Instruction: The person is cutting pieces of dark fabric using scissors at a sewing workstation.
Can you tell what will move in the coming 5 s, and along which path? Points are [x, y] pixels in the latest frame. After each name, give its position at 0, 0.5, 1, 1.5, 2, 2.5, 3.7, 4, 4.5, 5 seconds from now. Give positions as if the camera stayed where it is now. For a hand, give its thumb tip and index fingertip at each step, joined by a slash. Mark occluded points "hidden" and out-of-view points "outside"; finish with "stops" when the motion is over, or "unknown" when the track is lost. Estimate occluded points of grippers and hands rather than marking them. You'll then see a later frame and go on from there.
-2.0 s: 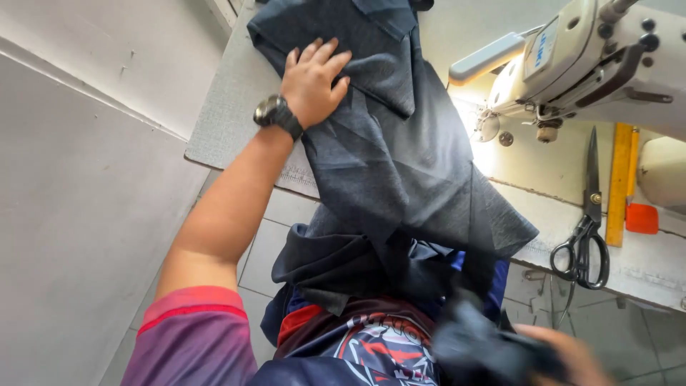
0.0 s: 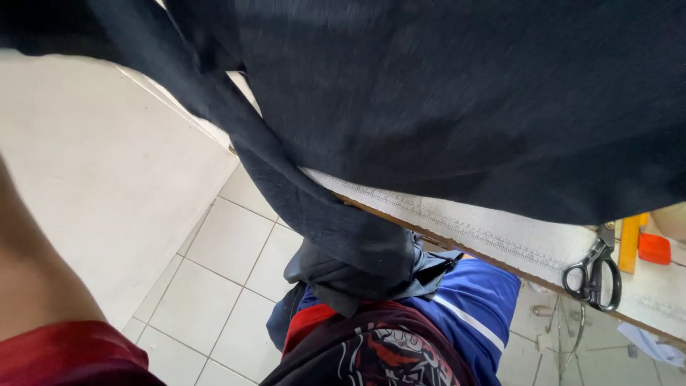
large dark blue fabric piece: [418, 96] [384, 112] [342, 130] [374, 161] [386, 156] [397, 170] [411, 154] [385, 170] [396, 156] [387, 162]

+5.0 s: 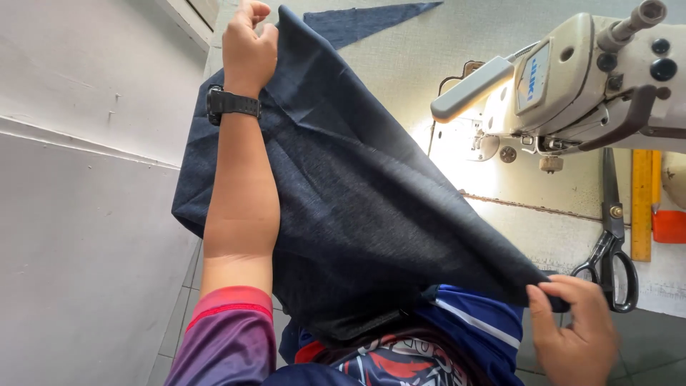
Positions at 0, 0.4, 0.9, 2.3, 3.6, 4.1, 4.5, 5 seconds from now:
large dark blue fabric piece: [343, 193] [346, 189] [329, 168] [330, 129] [316, 157] [277, 177] [239, 195] [343, 164]
left hand: [267, 27]/[269, 14] [281, 29]/[270, 30] [342, 63]/[301, 15] [303, 244]/[293, 199] [117, 267]/[115, 264] unknown
right hand: [535, 285]/[541, 288] [549, 272]/[561, 265] [303, 232]/[314, 174] [453, 193]/[434, 171] [442, 273]/[422, 260] unknown

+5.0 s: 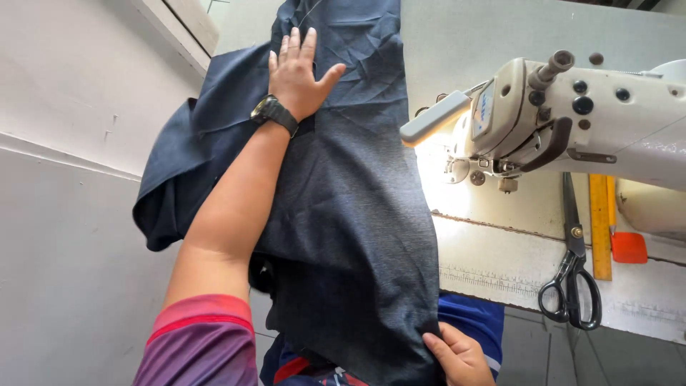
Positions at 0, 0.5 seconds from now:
large dark blue fabric piece: [327, 182] [296, 185]
left hand: [341, 67]/[313, 30] [266, 121]/[237, 85]
right hand: [426, 336]/[412, 326] [398, 352]/[392, 354]

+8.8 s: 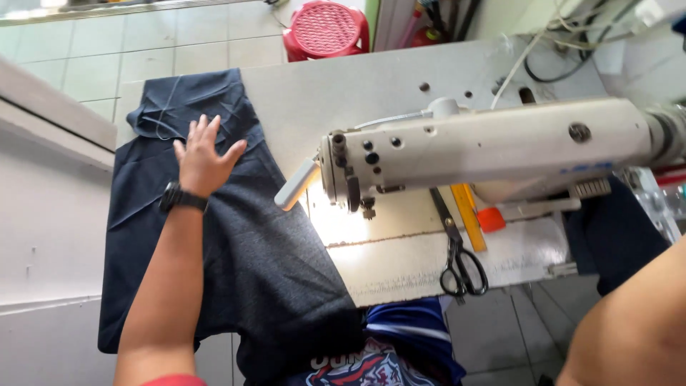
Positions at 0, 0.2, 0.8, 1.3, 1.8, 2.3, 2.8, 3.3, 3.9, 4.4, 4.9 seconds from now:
large dark blue fabric piece: [225, 220] [223, 227] [223, 227] [230, 222] [231, 222] [226, 229] [226, 236] [213, 229] [214, 213] [217, 222] [213, 223]
left hand: [245, 144]/[219, 120] [247, 203]/[216, 171] [246, 173]/[215, 143] [237, 187]/[212, 164] [243, 191]/[210, 165] [158, 199]/[119, 191] [143, 220]/[123, 222] [85, 242]/[86, 250] [264, 237]/[259, 219] [334, 271]/[322, 230] [327, 267]/[315, 223]

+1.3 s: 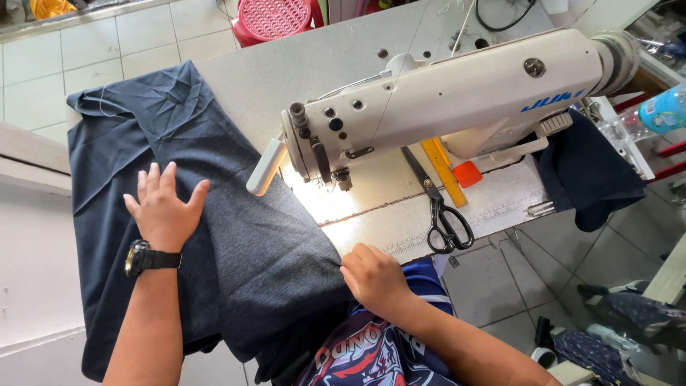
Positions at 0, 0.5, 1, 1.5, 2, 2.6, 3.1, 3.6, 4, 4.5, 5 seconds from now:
large dark blue fabric piece: [204, 220] [204, 220] [202, 229] [203, 235] [187, 230] [185, 214] [189, 222] [185, 223] [194, 218] [192, 216] [189, 214]
left hand: [205, 185]/[175, 166] [211, 187]/[173, 167] [125, 211]/[81, 210] [113, 235]/[92, 241] [54, 267]/[57, 275] [240, 229]/[231, 211] [317, 250]/[299, 212] [311, 247]/[290, 207] [237, 225]/[196, 197] [217, 234]/[184, 208] [113, 272]/[102, 267]
right hand: [342, 269]/[349, 271] [347, 290]/[334, 280] [357, 290]/[347, 285] [360, 292]/[350, 288] [357, 293]/[346, 290] [354, 299]/[344, 296] [354, 301]/[344, 299] [354, 300]/[346, 298] [352, 299]/[346, 298] [352, 297]/[346, 294] [353, 294]/[346, 292]

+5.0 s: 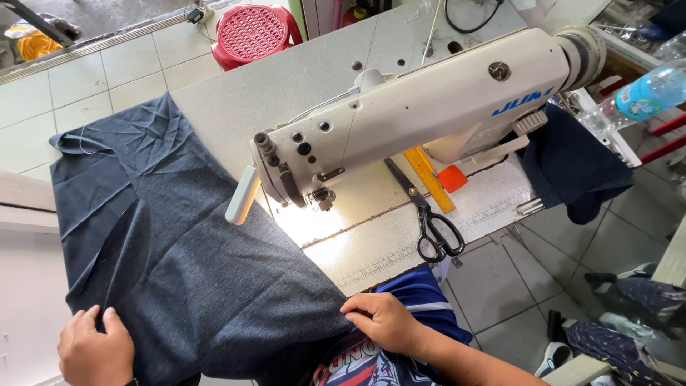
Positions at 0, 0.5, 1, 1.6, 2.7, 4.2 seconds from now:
large dark blue fabric piece: [177, 247] [180, 250] [162, 260] [170, 258] [175, 274] [170, 253]
left hand: [107, 312]/[96, 307] [101, 304]/[96, 300] [289, 252]/[271, 229] [273, 224]/[252, 201] [315, 294]/[311, 295] [258, 229]/[244, 216]
right hand: [348, 313]/[341, 312] [348, 316]/[342, 313] [350, 321]/[341, 317] [341, 289]/[338, 276] [335, 284]/[333, 262] [363, 312]/[356, 295]

